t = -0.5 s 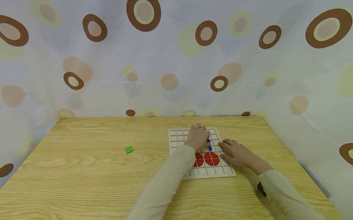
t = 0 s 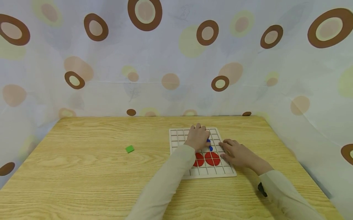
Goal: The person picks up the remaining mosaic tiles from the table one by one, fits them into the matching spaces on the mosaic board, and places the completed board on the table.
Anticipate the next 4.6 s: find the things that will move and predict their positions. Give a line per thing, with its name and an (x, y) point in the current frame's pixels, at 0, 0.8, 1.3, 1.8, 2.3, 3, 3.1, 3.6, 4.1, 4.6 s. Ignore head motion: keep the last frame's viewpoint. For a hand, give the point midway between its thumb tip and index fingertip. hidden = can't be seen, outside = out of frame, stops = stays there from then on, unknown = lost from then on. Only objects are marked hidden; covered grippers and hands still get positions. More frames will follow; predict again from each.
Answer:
left hand: (211, 141) (212, 140) (214, 140) (214, 141) (213, 141) (212, 145) (212, 145) (212, 146) (207, 144) (193, 143)

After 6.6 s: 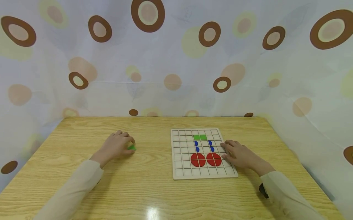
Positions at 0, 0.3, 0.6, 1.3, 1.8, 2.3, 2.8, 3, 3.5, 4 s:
green square mosaic tile: (132, 147) (131, 147) (132, 147) (132, 148) (137, 146) (149, 145) (165, 143) (173, 142) (187, 139) (197, 136)
left hand: (141, 147) (138, 148) (138, 148) (139, 148) (143, 146) (155, 145) (171, 143) (177, 142) (191, 140) (202, 136)

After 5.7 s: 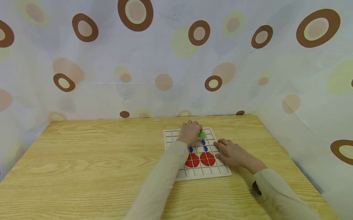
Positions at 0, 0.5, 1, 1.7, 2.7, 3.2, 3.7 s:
left hand: (206, 134) (207, 135) (207, 135) (206, 135) (205, 134) (197, 134) (179, 134)

